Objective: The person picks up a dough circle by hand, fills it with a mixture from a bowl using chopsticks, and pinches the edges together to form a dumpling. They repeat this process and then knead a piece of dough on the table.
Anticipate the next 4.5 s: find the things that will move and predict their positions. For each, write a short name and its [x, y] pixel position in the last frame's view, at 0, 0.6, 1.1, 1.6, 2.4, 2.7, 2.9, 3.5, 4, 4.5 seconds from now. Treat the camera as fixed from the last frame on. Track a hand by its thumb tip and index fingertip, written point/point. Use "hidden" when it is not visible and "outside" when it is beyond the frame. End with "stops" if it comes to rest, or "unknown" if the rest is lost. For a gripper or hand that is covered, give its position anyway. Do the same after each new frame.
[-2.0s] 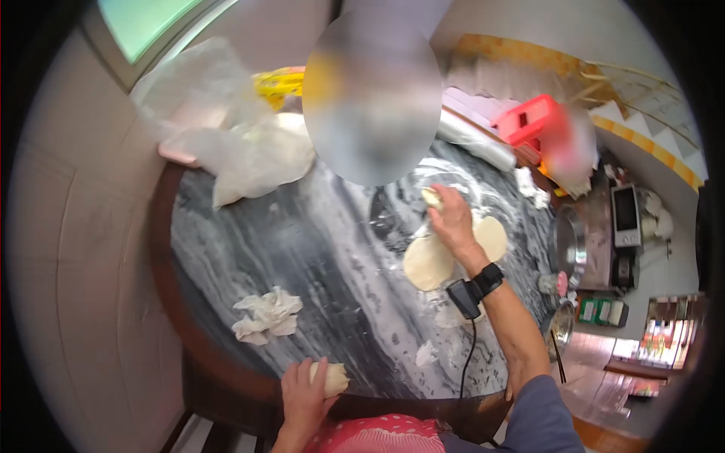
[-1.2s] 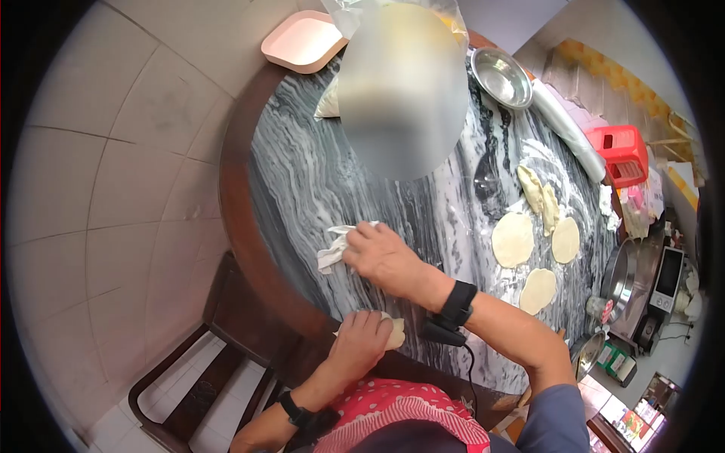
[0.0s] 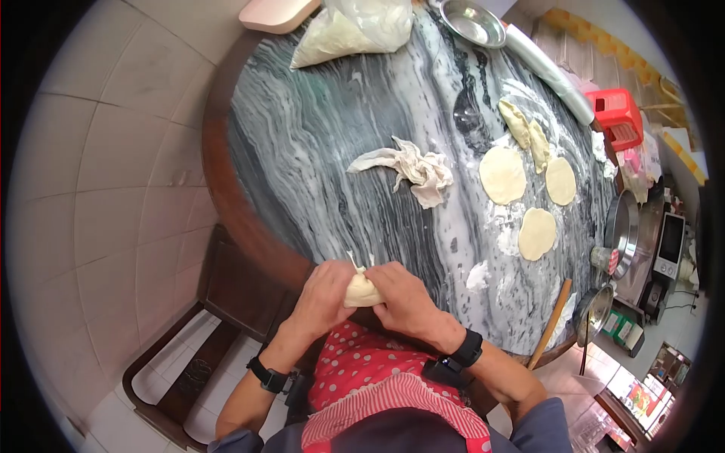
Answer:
lump of dough: [361, 291] [362, 294] [356, 297] [374, 301] [423, 302] [470, 305] [486, 304] [381, 262] [424, 281] [455, 292]
left hand: [351, 305]/[354, 271] [354, 304]/[358, 280] [355, 301]/[344, 279] [369, 314]/[365, 291] [418, 309]/[413, 274] [456, 275]/[459, 299] [469, 268]/[483, 294] [404, 254]/[397, 241] [439, 269]/[443, 250] [456, 304]/[470, 285]
right hand: [381, 302]/[368, 278] [380, 300]/[368, 279] [373, 302]/[356, 282] [390, 309]/[378, 289] [434, 310]/[434, 285] [493, 296]/[500, 282] [514, 291]/[513, 285] [508, 317]/[521, 290] [493, 319]/[500, 303] [508, 336]/[515, 322]

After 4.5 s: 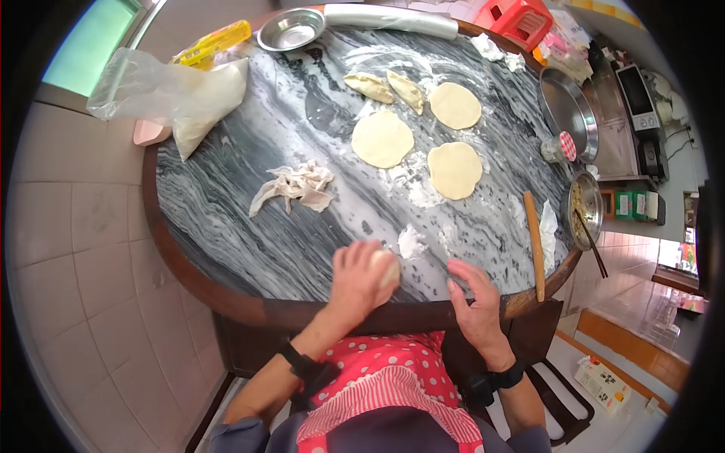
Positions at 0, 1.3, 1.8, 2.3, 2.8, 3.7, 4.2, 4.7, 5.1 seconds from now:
lump of dough: [383, 270] [394, 286] [347, 291] [428, 247] [422, 247] [439, 247] stops
flat dough circle: [454, 170] [454, 170] [454, 170] [454, 170] [454, 170] [501, 174] [541, 241] [555, 239] [569, 240]
left hand: [390, 279]/[390, 256] [326, 235]/[381, 234] [330, 242]/[365, 251] [416, 247]/[416, 231] [401, 232]/[398, 216] [439, 191]/[446, 192] [516, 210]/[546, 207] [530, 217]/[559, 207] [569, 220]/[565, 202]
right hand: [452, 288]/[453, 271] [392, 289]/[387, 259] [341, 323]/[344, 266] [432, 269]/[434, 237] [436, 242]/[437, 216] [504, 166]/[504, 158] [560, 221]/[552, 209] [578, 245]/[568, 244] [578, 249]/[573, 249]

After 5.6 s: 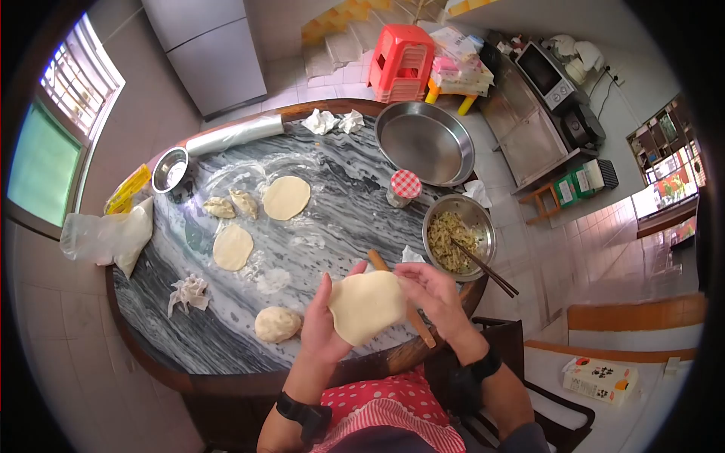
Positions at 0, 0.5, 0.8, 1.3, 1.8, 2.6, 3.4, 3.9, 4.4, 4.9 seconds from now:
flat dough circle: [366, 306] [389, 314] [392, 299] [397, 289] [401, 321] [395, 298] [416, 274] [402, 286] [407, 276] [416, 273]
pair of dark chopsticks: [486, 268] [486, 268] [486, 268] [486, 268] [486, 268] [486, 268] [481, 267] [500, 243] [512, 233] [497, 228]
left hand: [323, 274]/[361, 263] [345, 278]/[394, 277] [351, 272]/[394, 262] [330, 315]/[370, 263] [375, 326]/[380, 292] [371, 289]/[386, 264] [398, 255]/[417, 240] [384, 272]/[398, 251] [388, 264]/[402, 242] [398, 259]/[406, 242]
right hand: [401, 282]/[395, 276] [400, 275]/[391, 280] [420, 291]/[396, 290] [430, 293]/[412, 267] [420, 324]/[406, 305] [501, 273]/[491, 261] [485, 264]/[483, 254] [504, 241]/[501, 234] [515, 228]/[512, 222] [502, 214]/[495, 216]

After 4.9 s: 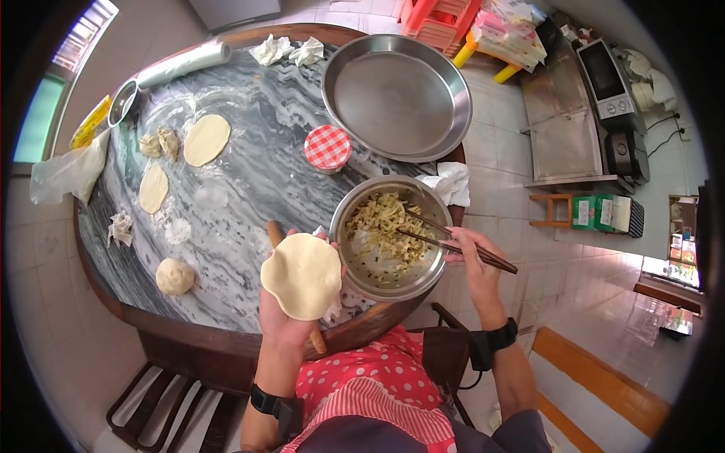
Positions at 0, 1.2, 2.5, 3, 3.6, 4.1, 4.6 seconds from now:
flat dough circle: [301, 275] [330, 244] [385, 250] [365, 249] [339, 245] [330, 244] [327, 244]
pair of dark chopsticks: [457, 243] [480, 264] [482, 321] [496, 309] [475, 273] [467, 271] [457, 260]
left hand: [271, 255]/[296, 231] [305, 227]/[329, 210] [357, 230]/[386, 220] [339, 229]/[371, 216] [309, 224]/[341, 210] [298, 224]/[332, 209] [294, 224]/[327, 209]
right hand: [464, 233]/[454, 230] [512, 261]/[494, 262] [491, 333]/[491, 327] [506, 314]/[500, 307] [488, 260]/[475, 257] [477, 265]/[467, 262] [482, 249]/[465, 252]

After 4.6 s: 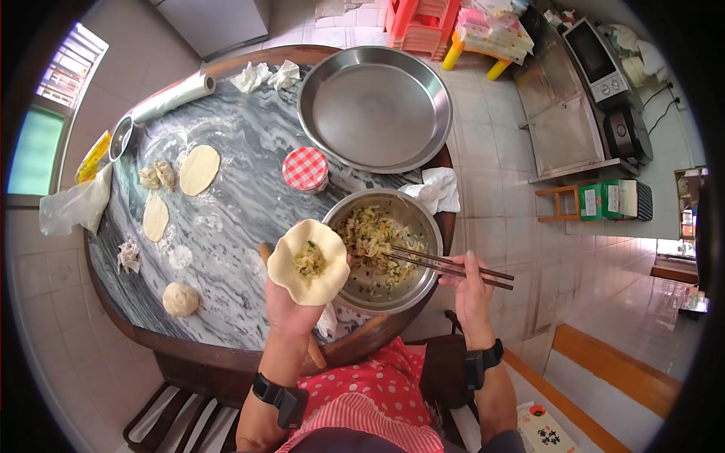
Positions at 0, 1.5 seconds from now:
pair of dark chopsticks: [450, 267] [468, 303]
right hand: [471, 254]/[454, 259] [491, 300]/[476, 291]

